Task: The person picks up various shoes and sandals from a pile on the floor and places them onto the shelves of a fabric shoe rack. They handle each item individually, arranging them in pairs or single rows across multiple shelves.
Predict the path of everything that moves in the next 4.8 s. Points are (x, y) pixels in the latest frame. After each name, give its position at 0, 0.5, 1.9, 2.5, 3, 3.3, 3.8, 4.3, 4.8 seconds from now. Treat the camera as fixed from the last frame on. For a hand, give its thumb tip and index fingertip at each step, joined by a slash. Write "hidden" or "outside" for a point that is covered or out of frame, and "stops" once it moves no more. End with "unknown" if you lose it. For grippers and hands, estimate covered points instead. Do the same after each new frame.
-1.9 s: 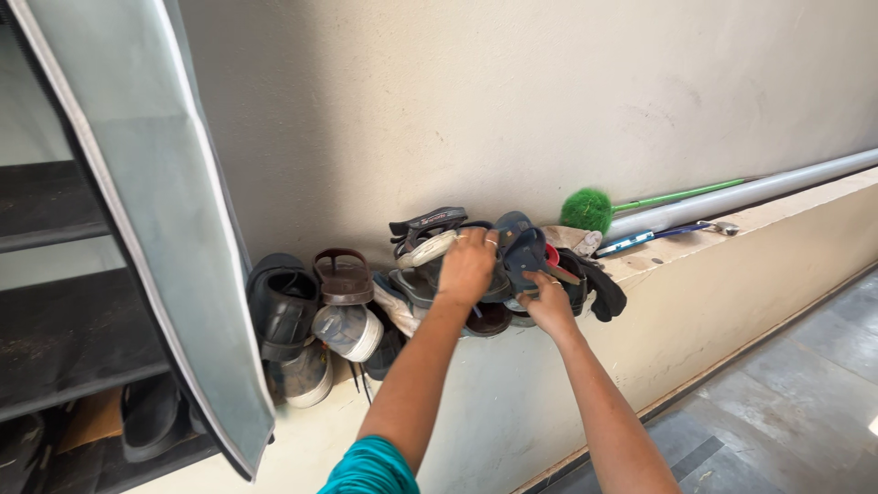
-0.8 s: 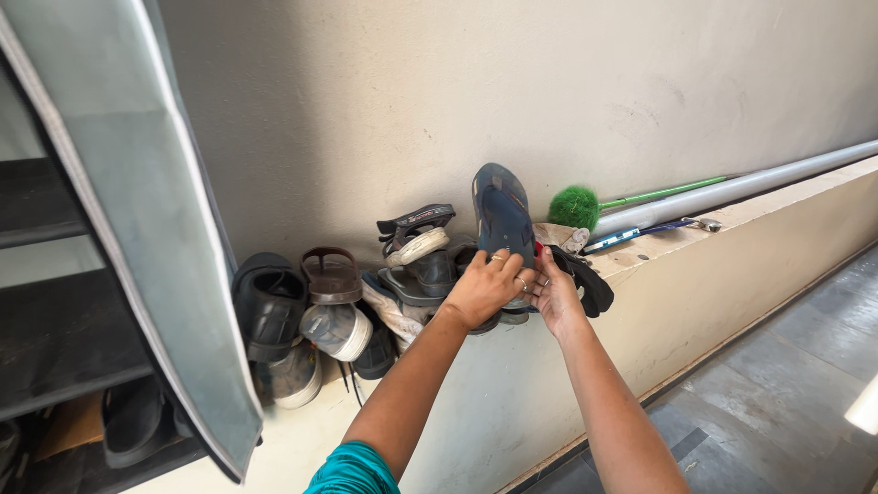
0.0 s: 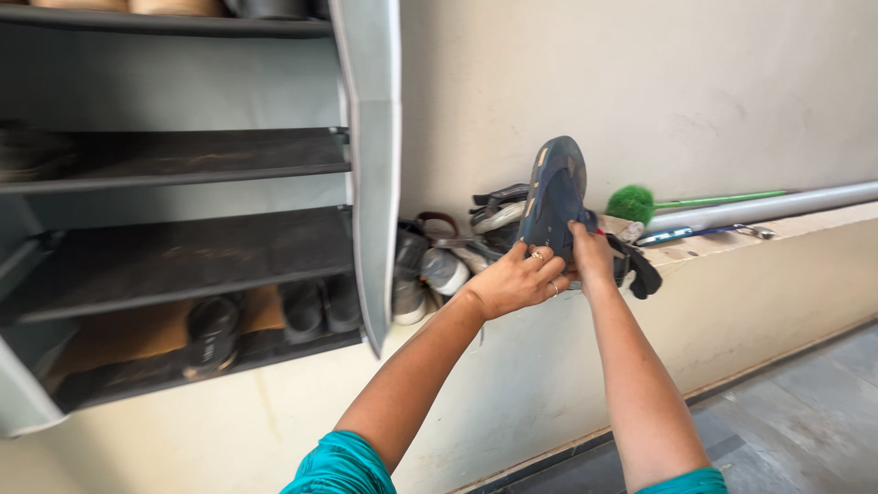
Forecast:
blue flip-flop: (554, 203) (456, 234) (304, 372) (235, 366) (175, 374) (176, 374) (190, 362) (197, 355) (197, 355)
black flip-flop with white lettering: (211, 336) (211, 336) (211, 336) (211, 336) (211, 336) (211, 336) (233, 341) stops
left hand: (542, 281)/(552, 278) (473, 339)/(483, 335) (305, 448)/(320, 413) (243, 452)/(237, 410) (154, 431)/(162, 403) (165, 426)/(171, 401) (183, 406)/(190, 384) (193, 397)/(200, 373) (204, 409)/(194, 373)
right hand: (572, 221)/(562, 240) (500, 220)/(516, 228) (330, 346)/(342, 327) (269, 335)/(284, 324) (211, 349)/(228, 339) (214, 359)/(218, 340) (235, 359)/(267, 343) (235, 360)/(267, 348) (230, 379)/(267, 342)

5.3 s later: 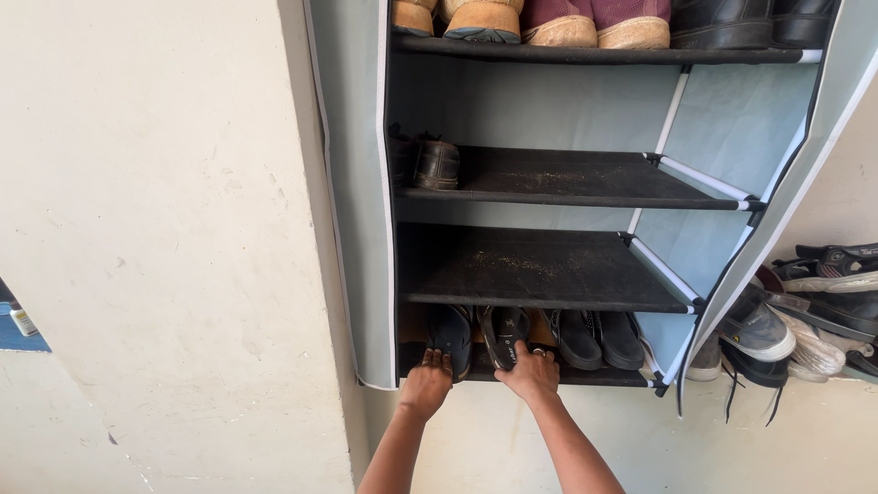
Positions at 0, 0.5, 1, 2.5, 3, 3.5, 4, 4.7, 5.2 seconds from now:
blue flip-flop: (450, 340) (424, 340) (420, 332) stops
left hand: (446, 380)/(442, 355) (411, 373)/(413, 355) (471, 366)/(450, 340) (802, 323)/(777, 323) (773, 311)/(772, 307) (754, 307)/(759, 299) (764, 315)/(774, 309) (793, 335)/(813, 305) (789, 340)/(813, 306)
right hand: (499, 376)/(519, 347) (500, 372)/(521, 348) (518, 347)/(528, 333) (870, 301)/(866, 300) (830, 320)/(849, 290) (786, 308)/(793, 269) outside (837, 311)/(855, 297) outside/(876, 315)

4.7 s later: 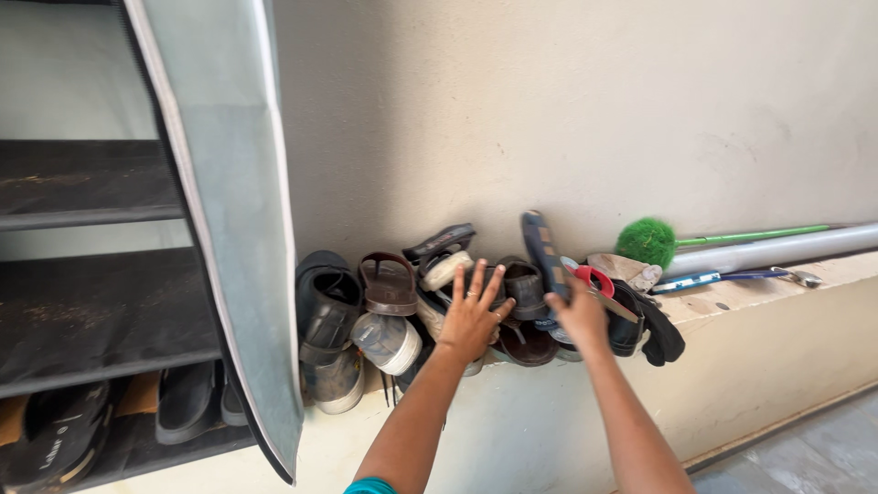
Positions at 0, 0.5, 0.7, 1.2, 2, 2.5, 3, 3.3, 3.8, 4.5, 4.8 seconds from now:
blue flip-flop: outside outside outside outside outside outside outside outside outside (39, 446) (49, 446)
blue flip-flop: (546, 261) (579, 272) (596, 275) (560, 266) outside outside outside outside outside outside outside
left hand: (498, 336)/(515, 298) (495, 342)/(514, 299) (501, 343)/(514, 300) (531, 305)/(515, 245) (219, 480)/(203, 398) outside outside outside outside outside outside
right hand: (549, 297)/(566, 277) (588, 297)/(586, 294) (603, 301)/(601, 297) (541, 330)/(551, 303) outside/(317, 485) outside outside (25, 489)/(72, 480) outside/(44, 450) (104, 416)/(129, 416) (112, 411)/(135, 409)

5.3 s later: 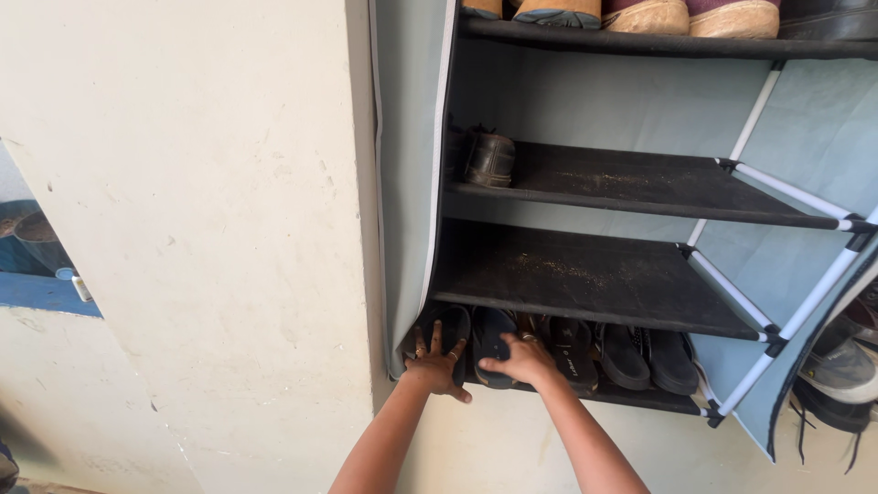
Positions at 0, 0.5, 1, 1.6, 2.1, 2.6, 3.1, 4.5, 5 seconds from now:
blue flip-flop: (494, 343) (486, 340) (481, 339) (483, 340) (483, 338) (482, 338) (478, 330) (495, 348) (495, 348)
black flip-flop with white lettering: (573, 355) (573, 355) (573, 355) (563, 348) (559, 347) (537, 344) stops
black lace-up leather shoe: hidden hidden hidden hidden hidden hidden hidden (758, 310) (742, 288)
left hand: (469, 406)/(463, 341) (460, 381)/(460, 337) (465, 383)/(459, 339) (473, 379)/(454, 345) (482, 380)/(490, 359) (481, 378)/(486, 362) (507, 372)/(499, 367) (794, 371)/(783, 364) (740, 318)/(746, 293)
right hand: (480, 365)/(508, 332) (477, 384)/(496, 350) (466, 379)/(487, 347) (517, 366)/(541, 346) (544, 375)/(567, 357) (519, 371)/(544, 352) (557, 366)/(586, 339) outside (822, 357)/(824, 348)

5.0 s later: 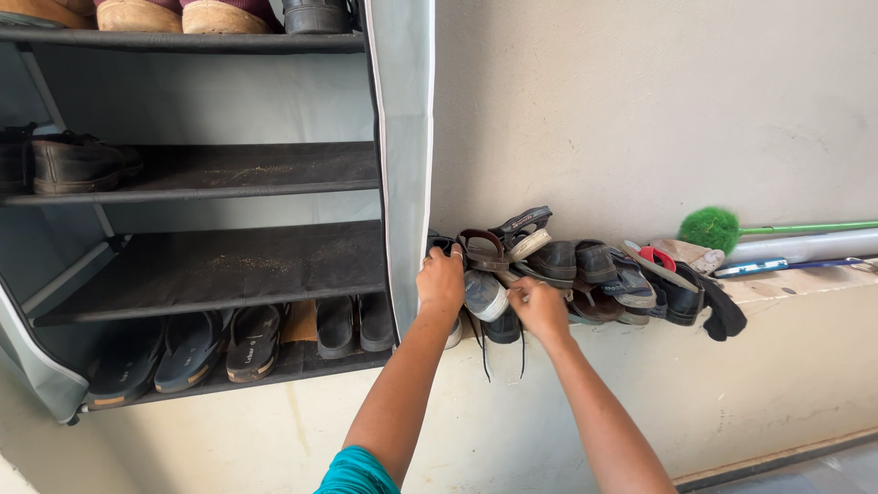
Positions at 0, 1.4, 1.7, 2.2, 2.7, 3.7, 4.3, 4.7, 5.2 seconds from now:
black lace-up leather shoe: (440, 247) (476, 228) (482, 213) (397, 159) (195, 164) (182, 146) (183, 157) stops
left hand: (450, 274)/(452, 251) (469, 276)/(471, 262) (471, 274)/(464, 259) (372, 259)/(345, 238) (188, 239)/(143, 213) (169, 154)/(133, 122) (167, 184)/(122, 125) (160, 185)/(133, 155) (156, 182)/(133, 158)
right hand: (508, 292)/(514, 285) (468, 293)/(504, 242) (449, 283)/(513, 226) (350, 267)/(436, 204) (188, 268)/(265, 181) (187, 201)/(231, 133) (179, 193)/(236, 142) (181, 193)/(243, 144) (188, 202)/(238, 146)

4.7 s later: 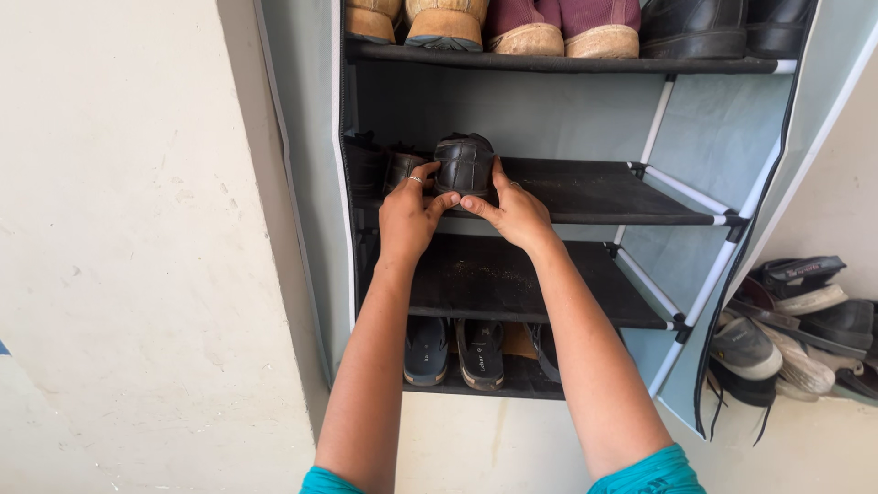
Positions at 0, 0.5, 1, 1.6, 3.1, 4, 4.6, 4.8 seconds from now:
black lace-up leather shoe: (464, 167) (462, 166) (443, 164) stops
black lace-up leather shoe: (744, 384) (744, 384) (744, 384) (744, 384) (696, 362) (707, 388) (734, 396) (749, 407)
left hand: (460, 196)/(434, 165) (457, 193)/(435, 168) (431, 199)/(424, 173) (651, 231)/(681, 209) (704, 346)/(715, 335) (688, 351)/(699, 341) (671, 373)/(689, 355) (675, 410)/(695, 370)
right hand: (461, 202)/(497, 157) (464, 211)/(497, 160) (539, 232)/(546, 190) (735, 237)/(726, 221) (705, 366)/(708, 339) (718, 411)/(733, 395) (747, 417)/(744, 393) (762, 421)/(760, 398)

